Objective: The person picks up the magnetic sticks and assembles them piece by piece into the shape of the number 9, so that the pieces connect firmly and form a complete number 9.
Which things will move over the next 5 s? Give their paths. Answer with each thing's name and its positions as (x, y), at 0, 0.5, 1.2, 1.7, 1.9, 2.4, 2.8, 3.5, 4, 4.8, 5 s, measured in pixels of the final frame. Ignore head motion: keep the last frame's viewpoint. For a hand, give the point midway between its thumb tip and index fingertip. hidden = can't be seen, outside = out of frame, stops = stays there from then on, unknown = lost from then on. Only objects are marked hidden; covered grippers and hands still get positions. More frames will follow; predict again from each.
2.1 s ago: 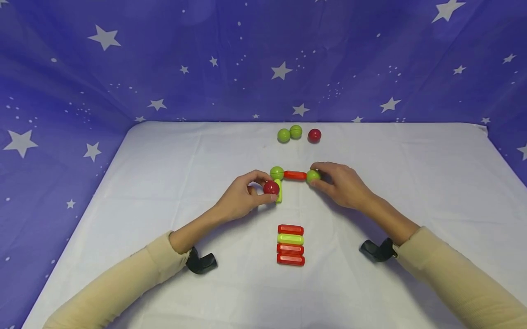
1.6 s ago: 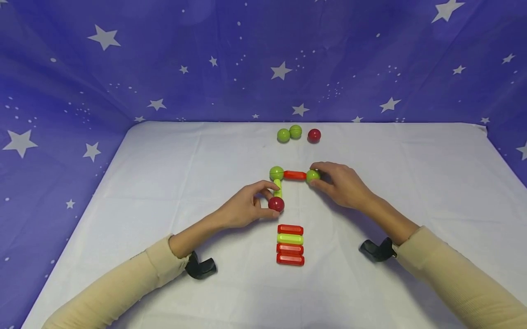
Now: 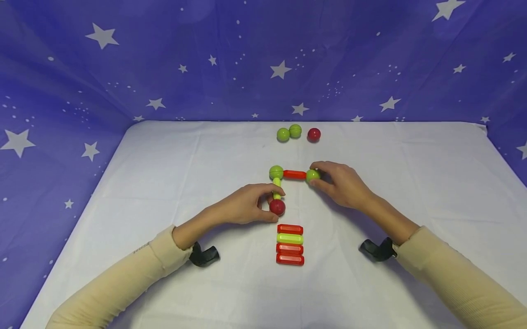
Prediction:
red magnetic stick: (290, 228) (290, 228) (290, 228) (290, 228) (290, 228) (290, 228) (289, 229) (302, 221) (303, 219) (296, 210) (294, 209)
right hand: (310, 178) (309, 177) (310, 177) (310, 176) (309, 178) (293, 225) (293, 227) (303, 224) (305, 224) (298, 215) (296, 214)

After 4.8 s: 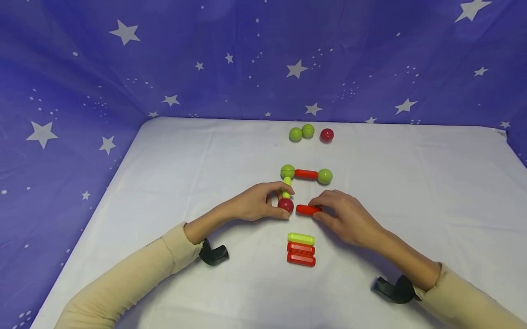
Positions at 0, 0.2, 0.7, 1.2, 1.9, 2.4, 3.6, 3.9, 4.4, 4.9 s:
right hand: (311, 215) (308, 214) (308, 212) (308, 212) (308, 212) (316, 196) (327, 130) (326, 133) stops

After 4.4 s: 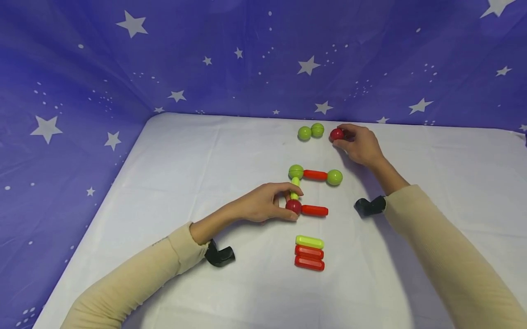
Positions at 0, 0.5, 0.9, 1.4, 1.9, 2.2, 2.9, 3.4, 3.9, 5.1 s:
red magnetic ball: (337, 136) (338, 136) (339, 137) (348, 143) (353, 158) (353, 172) (350, 202) (345, 211) (341, 216) (336, 215)
right hand: (337, 135) (338, 135) (340, 137) (347, 143) (352, 159) (351, 174) (347, 206) (343, 216) (339, 220) (336, 219)

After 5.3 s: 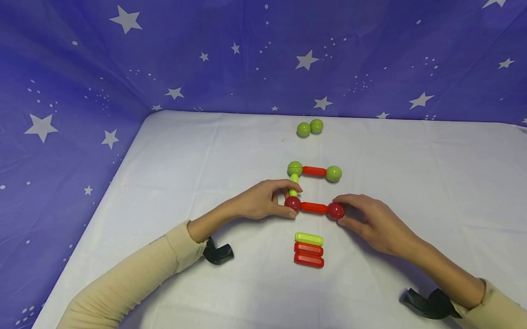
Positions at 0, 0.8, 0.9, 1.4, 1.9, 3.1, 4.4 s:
yellow-green magnetic stick: (309, 239) (309, 239) (309, 239) (309, 239) (309, 239) (309, 239) (341, 239)
right hand: (336, 215) (333, 214) (333, 214) (334, 215) (329, 224) (310, 241) (337, 243)

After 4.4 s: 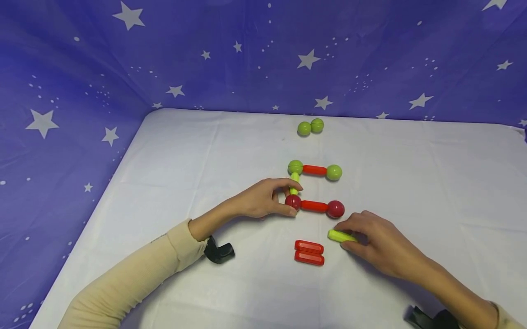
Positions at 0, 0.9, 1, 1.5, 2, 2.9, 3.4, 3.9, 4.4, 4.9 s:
yellow-green magnetic stick: (342, 238) (346, 214) (345, 211) (345, 204) (343, 197) (338, 188) (337, 189) stops
right hand: (338, 242) (342, 219) (342, 215) (341, 206) (339, 198) (337, 187) (335, 187) (331, 189) stops

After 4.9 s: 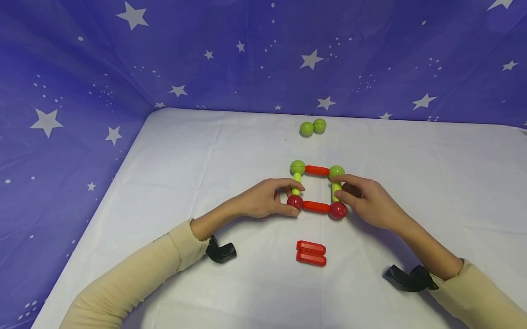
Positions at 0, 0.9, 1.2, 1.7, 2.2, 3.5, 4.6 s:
red magnetic stick: (311, 248) (311, 248) (311, 248) (311, 248) (311, 248) (311, 248) (333, 243)

